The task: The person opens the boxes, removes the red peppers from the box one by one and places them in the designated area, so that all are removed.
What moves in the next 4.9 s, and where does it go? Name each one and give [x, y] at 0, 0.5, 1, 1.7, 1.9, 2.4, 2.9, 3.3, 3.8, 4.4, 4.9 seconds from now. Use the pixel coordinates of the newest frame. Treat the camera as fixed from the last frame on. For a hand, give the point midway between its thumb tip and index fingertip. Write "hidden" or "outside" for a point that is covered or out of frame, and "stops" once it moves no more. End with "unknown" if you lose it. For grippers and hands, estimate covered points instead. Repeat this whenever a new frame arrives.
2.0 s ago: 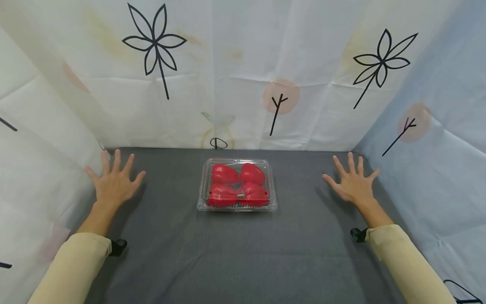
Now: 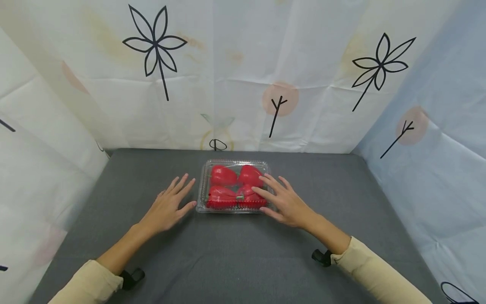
left hand: [192, 193] [193, 197] [195, 203] [197, 203] [198, 203] [200, 207] stops
right hand: [257, 202] [240, 212] [228, 216] [220, 214] [220, 213] [220, 211] stops

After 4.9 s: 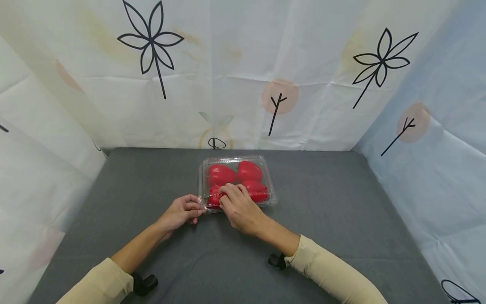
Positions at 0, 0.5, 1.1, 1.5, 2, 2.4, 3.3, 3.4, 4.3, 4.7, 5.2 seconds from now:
right hand: [220, 209] [220, 210] [230, 200] [250, 192] [258, 188] [261, 189] [266, 189] [267, 189] [269, 191] [269, 186] [274, 169]

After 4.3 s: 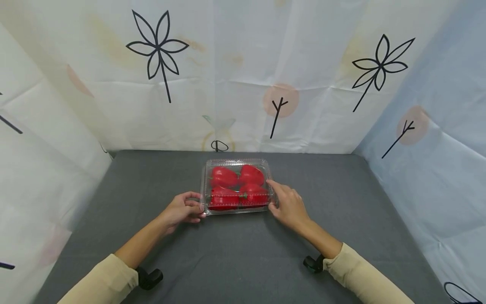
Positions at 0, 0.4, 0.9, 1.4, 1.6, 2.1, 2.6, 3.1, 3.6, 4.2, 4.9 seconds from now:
clear plastic clamshell box: [238, 187] [238, 189] [239, 192] [239, 193] [239, 193] [240, 194] [242, 198] stops
red bell pepper: [254, 196] [254, 196] [254, 196] [254, 196] [254, 196] [254, 196] [254, 196] [254, 196] [254, 196] [254, 196] [255, 216]
left hand: [201, 203] [200, 205] [201, 209] [201, 210] [201, 209] [202, 211] [203, 215] [203, 219] stops
right hand: [270, 192] [270, 187] [275, 170] [277, 153] [275, 146] [272, 143] [274, 147] [272, 154] [270, 166] [261, 204] [254, 215]

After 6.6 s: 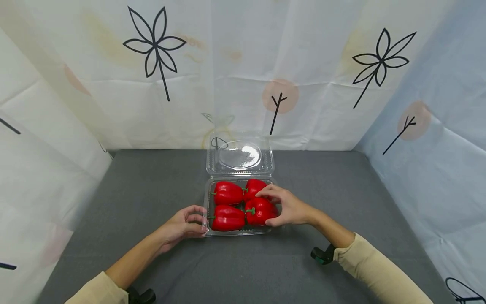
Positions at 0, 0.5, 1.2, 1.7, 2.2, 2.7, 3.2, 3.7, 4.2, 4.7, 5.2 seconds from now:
red bell pepper: [260, 212] [277, 193] [298, 175] [316, 171] [327, 175] stops
right hand: [259, 210] [274, 192] [299, 172] [317, 164] [330, 167] [331, 169] [332, 169] [326, 163] [300, 163] [275, 178] [259, 195]

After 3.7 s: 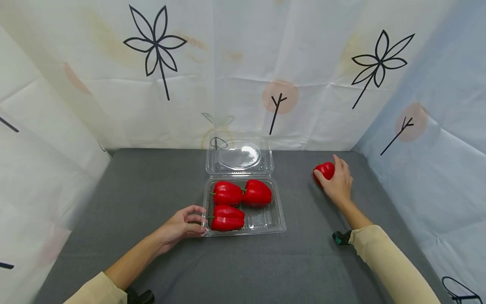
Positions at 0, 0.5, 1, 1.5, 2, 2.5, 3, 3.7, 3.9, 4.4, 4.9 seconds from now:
red bell pepper: [257, 193] [257, 193] [257, 193] [257, 193] [257, 193] [258, 194] [259, 187] [276, 177] [279, 176] [294, 172] [303, 173]
right hand: [325, 163] [299, 163] [274, 178] [258, 194] [256, 193] [256, 193] [257, 188] [276, 178] [281, 177] [296, 173] [305, 172]

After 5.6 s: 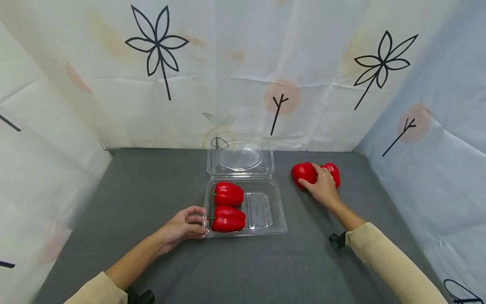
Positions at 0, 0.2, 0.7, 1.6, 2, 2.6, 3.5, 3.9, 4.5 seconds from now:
right hand: [307, 173] [308, 173] [307, 168] [254, 186] [238, 207] [229, 220] stops

